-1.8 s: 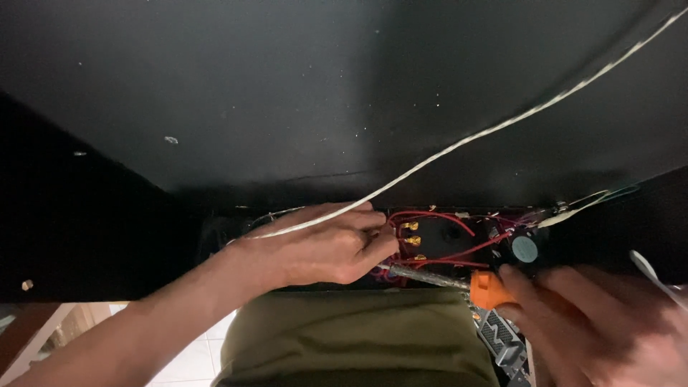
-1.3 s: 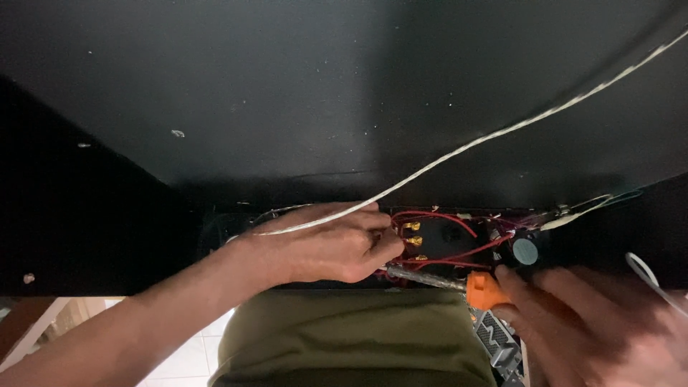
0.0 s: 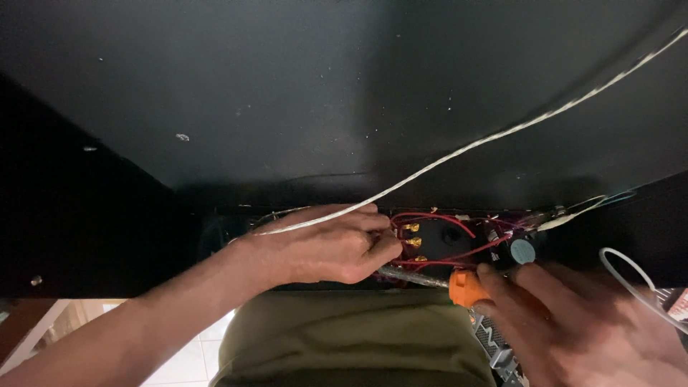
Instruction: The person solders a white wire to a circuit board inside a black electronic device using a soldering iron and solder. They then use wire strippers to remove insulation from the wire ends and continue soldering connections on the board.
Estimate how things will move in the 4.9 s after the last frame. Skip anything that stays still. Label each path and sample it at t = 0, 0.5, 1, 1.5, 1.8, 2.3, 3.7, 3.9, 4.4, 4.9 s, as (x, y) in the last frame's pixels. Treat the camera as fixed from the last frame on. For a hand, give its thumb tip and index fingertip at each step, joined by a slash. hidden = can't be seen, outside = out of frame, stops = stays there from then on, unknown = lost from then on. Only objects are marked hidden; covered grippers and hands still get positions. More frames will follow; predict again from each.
orange-handled soldering iron: (463, 287) (461, 289) (461, 291) (462, 290) (461, 290) (462, 290) (514, 310) (516, 305) (513, 301) (509, 299)
left hand: (356, 222)/(377, 241) (357, 224)/(378, 243) (356, 223)/(373, 245) (350, 222)/(388, 237) (349, 227)/(387, 238) (350, 229)/(386, 238) (368, 236)/(383, 236) (364, 232)/(377, 238) stops
right hand: (498, 309)/(481, 271) (486, 307)/(478, 265) (493, 310)/(483, 276) (496, 309)/(484, 277) (500, 310)/(486, 279) (520, 309)/(486, 278) (531, 325)/(546, 293) (533, 326)/(543, 289) (524, 318)/(543, 282) (522, 313)/(539, 277)

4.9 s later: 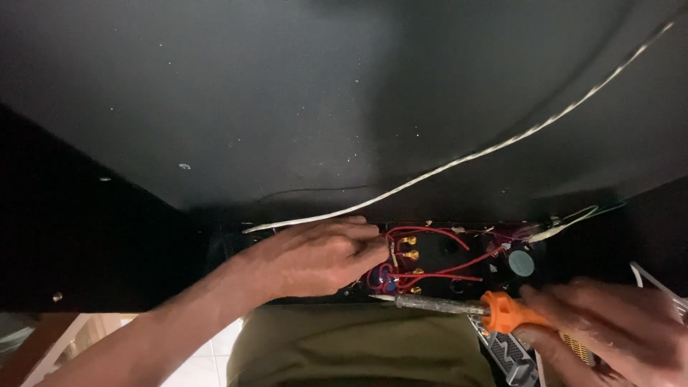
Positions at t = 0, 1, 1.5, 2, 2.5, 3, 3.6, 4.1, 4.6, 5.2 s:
long white wire: (436, 171) (433, 170) (432, 169) (416, 170) (417, 171) (415, 173) (417, 171) stops
left hand: (358, 251)/(373, 258) (356, 247)/(364, 257) (363, 252)/(380, 241) (350, 271)/(353, 230) (364, 263)/(358, 248) (346, 292)/(364, 268) (345, 281)/(358, 262) (346, 276)/(384, 245) (350, 271)/(358, 267) (341, 273)/(354, 251)
right hand: (511, 326)/(525, 290) (511, 325)/(524, 288) (510, 325)/(528, 291) (526, 324)/(538, 295) (523, 329)/(535, 297) (518, 325)/(532, 294) (514, 330)/(530, 297) (511, 330)/(527, 296) (508, 331)/(525, 300) (505, 334)/(523, 299)

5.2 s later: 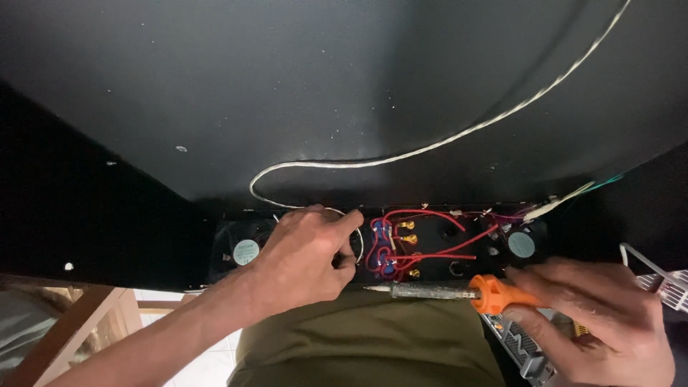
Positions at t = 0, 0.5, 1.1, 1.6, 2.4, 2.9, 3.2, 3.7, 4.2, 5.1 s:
left hand: (339, 256)/(352, 234) (336, 246)/(339, 244) (326, 249)/(349, 244) (330, 247)/(349, 241) (335, 236)/(351, 233) (341, 241)/(359, 240) (337, 244)/(362, 253) (345, 253)/(333, 266) (343, 251)/(331, 263) (339, 249)/(337, 265)

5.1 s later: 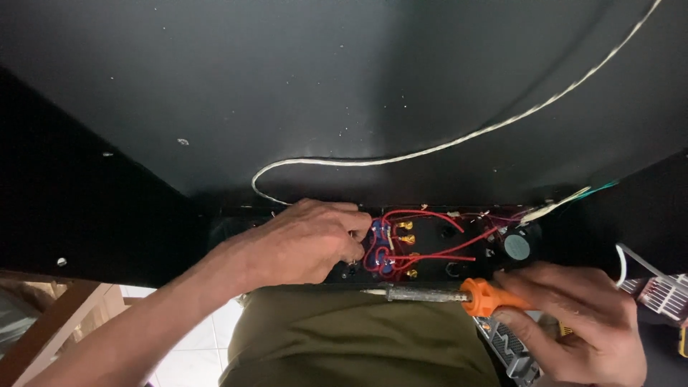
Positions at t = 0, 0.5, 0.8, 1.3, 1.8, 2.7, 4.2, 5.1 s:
left hand: (337, 248)/(336, 264) (345, 254)/(339, 266) (338, 252)/(334, 261) (326, 248)/(341, 263) (327, 246)/(348, 240) (338, 255)/(356, 233) (323, 262)/(340, 257) (329, 261)/(347, 244)
right hand: (493, 312)/(505, 279) (494, 312)/(507, 281) (495, 312)/(507, 281) (495, 311)/(505, 281) (505, 304)/(512, 278) (490, 311)/(502, 280) (490, 310)/(507, 283) (484, 311)/(498, 280)

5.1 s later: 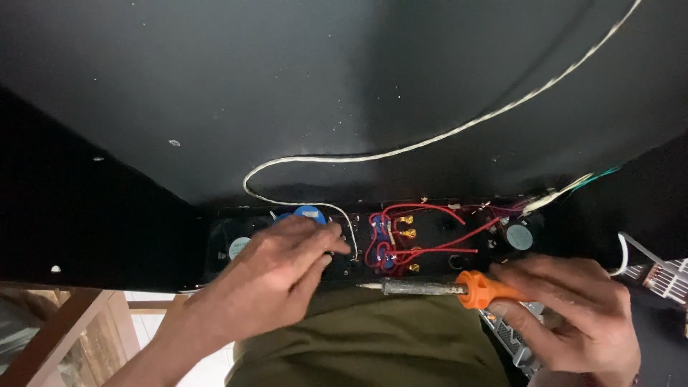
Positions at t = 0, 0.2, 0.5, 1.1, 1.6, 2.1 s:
orange-handled soldering iron: (473, 290) (475, 290) (483, 292) (482, 294) (493, 294) (494, 288)
left hand: (329, 260)/(347, 242) (336, 253)/(353, 231) (345, 237)/(364, 219) (333, 237)/(336, 252) (335, 232)/(347, 240) (342, 253)/(348, 249)
right hand: (488, 305)/(501, 273) (490, 305)/(504, 272) (501, 306)/(514, 274) (498, 308)/(511, 277) (510, 301)/(518, 275) (514, 309)/(528, 285)

